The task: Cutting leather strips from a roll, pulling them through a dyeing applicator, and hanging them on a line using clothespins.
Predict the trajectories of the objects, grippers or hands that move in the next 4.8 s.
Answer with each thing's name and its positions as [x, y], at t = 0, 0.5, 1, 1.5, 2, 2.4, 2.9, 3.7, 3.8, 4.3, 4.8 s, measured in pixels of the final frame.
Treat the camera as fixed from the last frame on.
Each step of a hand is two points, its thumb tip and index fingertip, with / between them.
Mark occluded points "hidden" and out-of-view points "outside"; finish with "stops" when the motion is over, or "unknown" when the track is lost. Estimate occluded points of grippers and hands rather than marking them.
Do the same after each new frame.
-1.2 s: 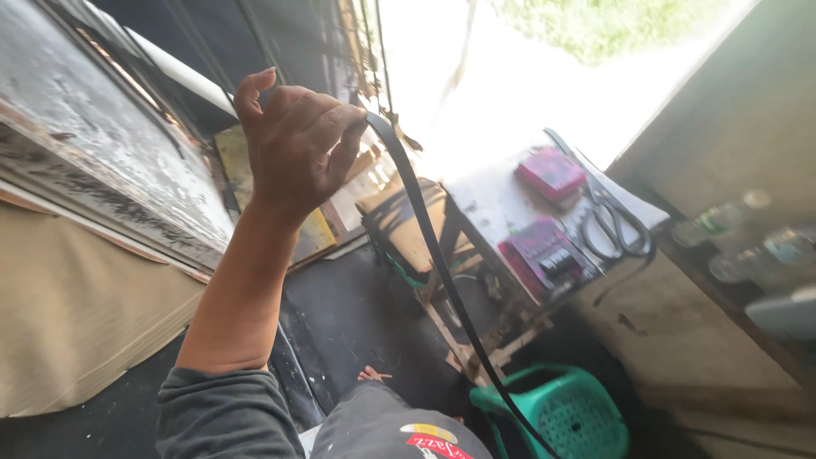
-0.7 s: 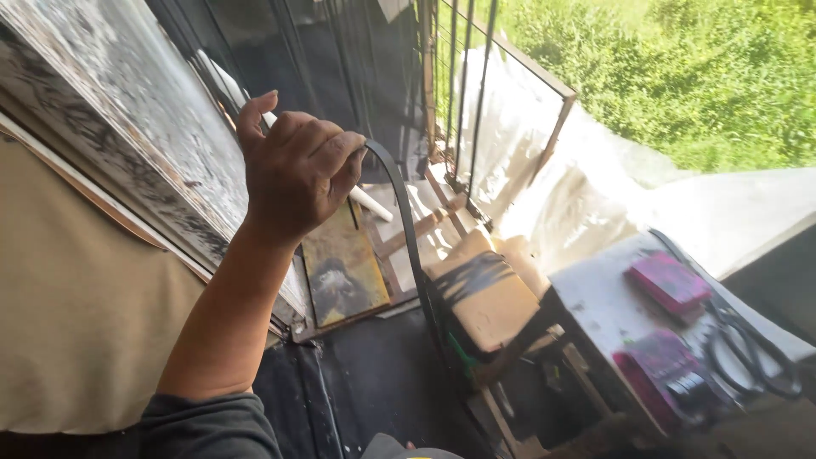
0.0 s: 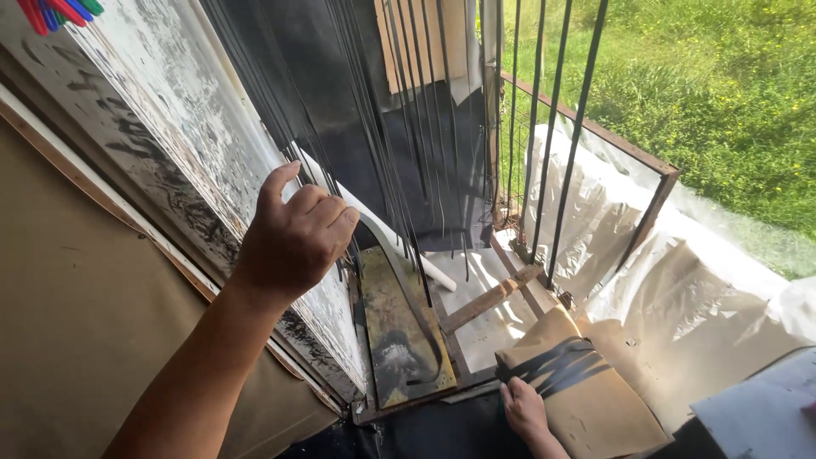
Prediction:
long black leather strip: [420, 312] [351, 246] [343, 222] [329, 187] [312, 152] [301, 124] [310, 121] [302, 119] [299, 121] [295, 140] [290, 136]
left hand: [344, 202]/[342, 222] [313, 148]/[304, 162] [297, 126]/[293, 141] [255, 3]/outside outside outside outside outside outside [193, 103]/[187, 88] [202, 145]/[194, 131]
right hand: [502, 385]/[516, 398] [397, 217]/[403, 218] [308, 146]/[308, 139] [287, 98]/[289, 90] [275, 29]/[278, 20] outside outside outside outside outside outside

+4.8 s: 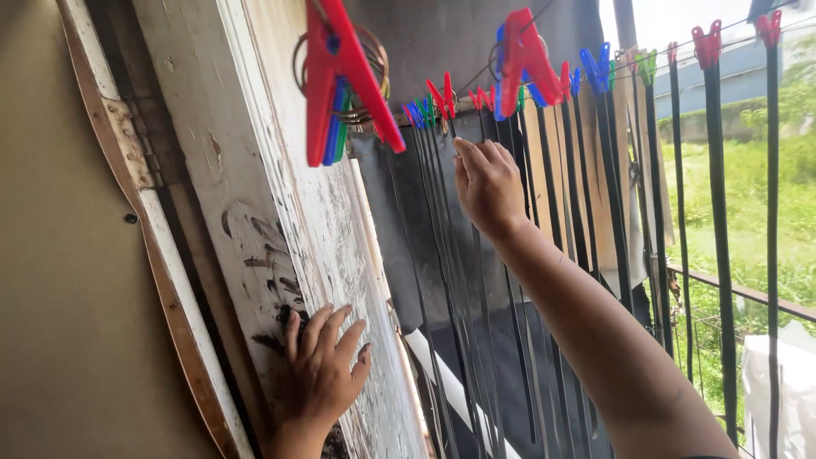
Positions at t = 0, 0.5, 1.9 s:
left hand: [367, 345]/[363, 324] [368, 347]/[361, 325] outside
right hand: [460, 156]/[457, 140] [449, 160]/[455, 148] outside

